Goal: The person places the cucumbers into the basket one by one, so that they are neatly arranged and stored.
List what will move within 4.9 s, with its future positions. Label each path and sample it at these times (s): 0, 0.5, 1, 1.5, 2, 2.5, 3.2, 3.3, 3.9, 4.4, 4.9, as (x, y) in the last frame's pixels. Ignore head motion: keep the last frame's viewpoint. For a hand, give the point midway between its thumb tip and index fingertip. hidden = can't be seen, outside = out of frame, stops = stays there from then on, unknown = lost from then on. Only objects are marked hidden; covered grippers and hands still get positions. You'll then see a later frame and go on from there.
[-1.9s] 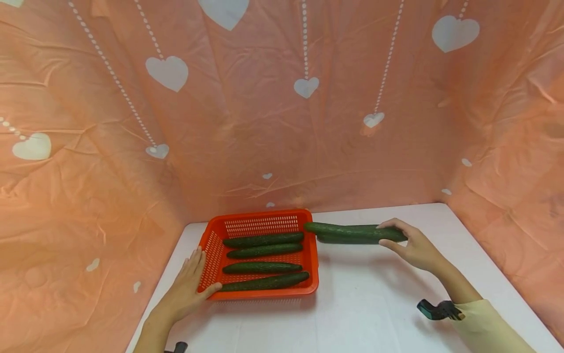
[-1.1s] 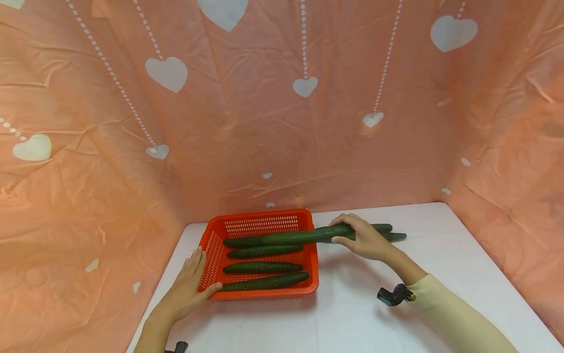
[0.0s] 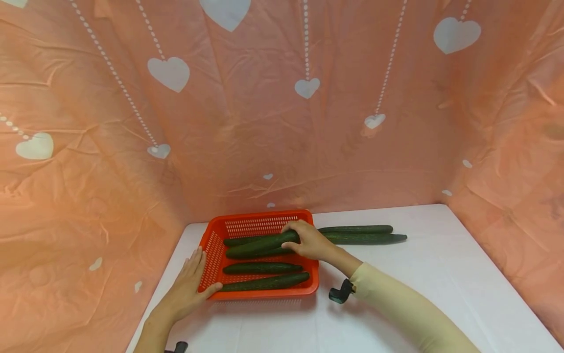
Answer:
green cucumber: (262, 245) (259, 248) (258, 253) (260, 257) stops
right hand: (278, 241) (270, 243) (268, 244) (275, 233) (309, 226) (344, 229) (376, 235) (378, 236) (379, 242) (377, 248) (383, 247)

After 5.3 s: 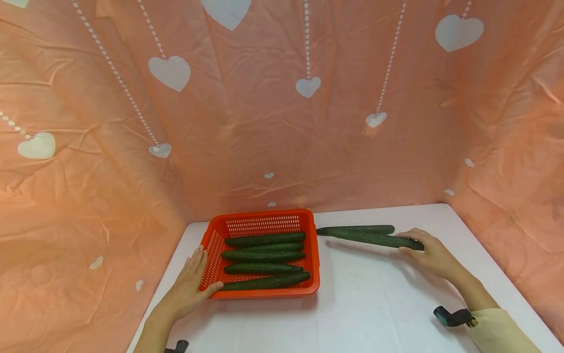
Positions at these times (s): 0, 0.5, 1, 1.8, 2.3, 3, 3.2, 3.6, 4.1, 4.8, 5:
green cucumber: (375, 238) (368, 232) (339, 237) (282, 252) (262, 263) (257, 270) stops
right hand: (394, 245) (386, 239) (358, 239) (302, 249) (280, 259) (270, 264) (270, 260) (280, 254) (311, 235) (350, 229) (356, 228)

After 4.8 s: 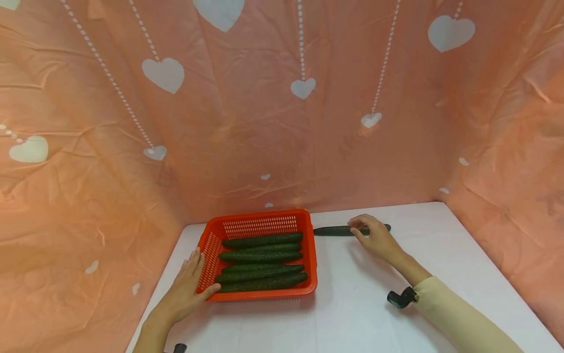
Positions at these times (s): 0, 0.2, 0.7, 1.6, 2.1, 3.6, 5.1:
green cucumber: (350, 230) (350, 230) (350, 230) (351, 231) (350, 233) (326, 219) (256, 257)
right hand: (347, 229) (353, 228) (361, 228) (364, 232) (363, 235) (344, 221) (271, 254)

